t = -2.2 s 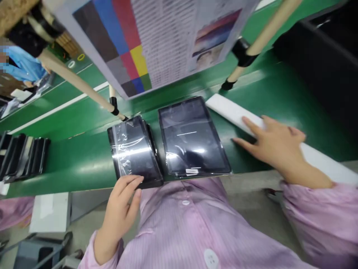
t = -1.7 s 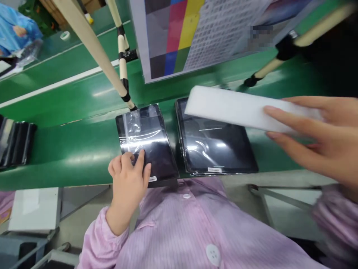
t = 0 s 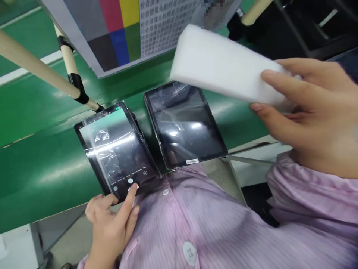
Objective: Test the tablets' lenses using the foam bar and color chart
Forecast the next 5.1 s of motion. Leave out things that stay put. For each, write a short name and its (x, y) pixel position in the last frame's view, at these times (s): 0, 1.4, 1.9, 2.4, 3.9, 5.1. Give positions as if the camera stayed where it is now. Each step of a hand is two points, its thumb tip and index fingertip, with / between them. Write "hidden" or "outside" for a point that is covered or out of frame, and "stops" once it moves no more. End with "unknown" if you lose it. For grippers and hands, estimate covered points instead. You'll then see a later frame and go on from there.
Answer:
white foam bar: (241, 71) hidden (281, 105) (216, 109) (192, 121) (277, 116)
left hand: (130, 201)/(135, 186) (187, 162)/(181, 136) (187, 150)/(185, 131) (151, 204)/(157, 184) (119, 219)/(123, 200) (197, 166)/(198, 152)

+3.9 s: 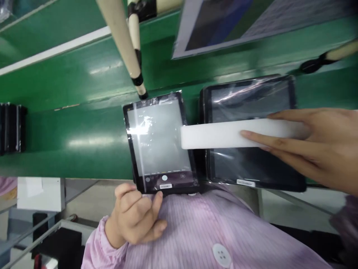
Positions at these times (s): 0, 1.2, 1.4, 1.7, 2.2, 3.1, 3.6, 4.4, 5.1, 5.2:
white foam bar: (246, 133) outside outside outside outside (333, 157) stops
black tablet with wrinkled film: (160, 143) (160, 143) (160, 143) (160, 143) (160, 143) (160, 143) (150, 142) (220, 182) hidden hidden
left hand: (161, 218)/(161, 197) (271, 196)/(272, 178) (264, 195)/(269, 182) (255, 192)/(265, 182) (262, 205)/(265, 184) (178, 193)/(182, 179) (146, 179)/(115, 153) (159, 212)/(149, 172) (263, 213)/(194, 181) (259, 206)/(190, 179)
right hand: (266, 144)/(246, 133) outside outside outside outside (311, 160)/(330, 128) (297, 170)/(309, 129) (337, 241)/(316, 140) unknown

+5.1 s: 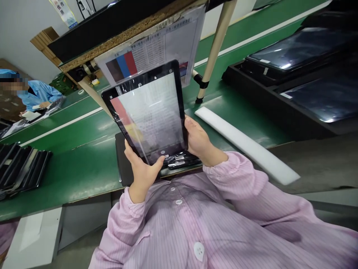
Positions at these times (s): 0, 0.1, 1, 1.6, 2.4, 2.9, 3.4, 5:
black tablet with wrinkled film: (148, 114) (147, 114) (146, 112) (149, 138) (131, 155) (130, 149) stops
black tablet with smooth film: (178, 160) (178, 160) (178, 160) (178, 160) (178, 160) (180, 132) (175, 115) (152, 119)
left hand: (163, 155)/(125, 139) (164, 154)/(125, 139) (166, 154)/(125, 141) (126, 156)/(121, 147) (109, 157)/(108, 153) (174, 150)/(164, 139) (154, 147)/(138, 135) (129, 148)/(124, 136)
right hand: (184, 116)/(169, 113) (183, 117)/(169, 116) (186, 119)/(170, 120) (176, 126)/(168, 90) (197, 119)/(198, 115) (190, 122)/(189, 117) (195, 118)/(198, 99) (190, 110)/(165, 113)

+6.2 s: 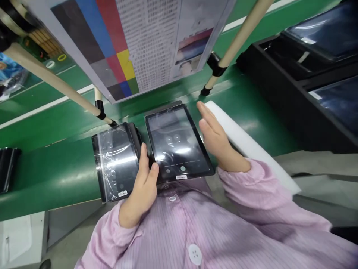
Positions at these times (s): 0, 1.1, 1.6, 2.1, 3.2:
black tablet with smooth film: (178, 143) (177, 143) (177, 143) hidden (128, 163)
left hand: (153, 163)/(145, 145) (117, 173)/(120, 163) (115, 168)/(113, 157) (105, 166)/(102, 155) (104, 157)/(107, 150)

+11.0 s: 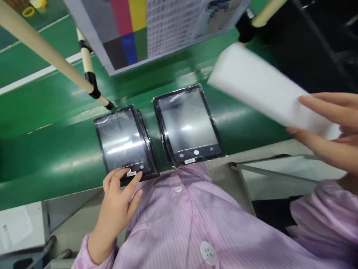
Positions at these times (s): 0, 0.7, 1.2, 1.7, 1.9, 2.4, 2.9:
white foam bar: (274, 91) (190, 124) (192, 122) (309, 124) (309, 128) (276, 87) (264, 128)
left hand: (135, 187)/(140, 175) (126, 186)/(128, 174) (122, 198)/(127, 185) (187, 167)/(195, 157) (193, 165)/(198, 153) (141, 184)/(145, 171) (136, 180)/(134, 167)
right hand: (277, 128)/(291, 99) (199, 131)/(190, 125) (200, 130)/(187, 124) (286, 128)/(269, 121) (285, 132)/(269, 123) (271, 122)/(280, 107) (213, 138)/(215, 120)

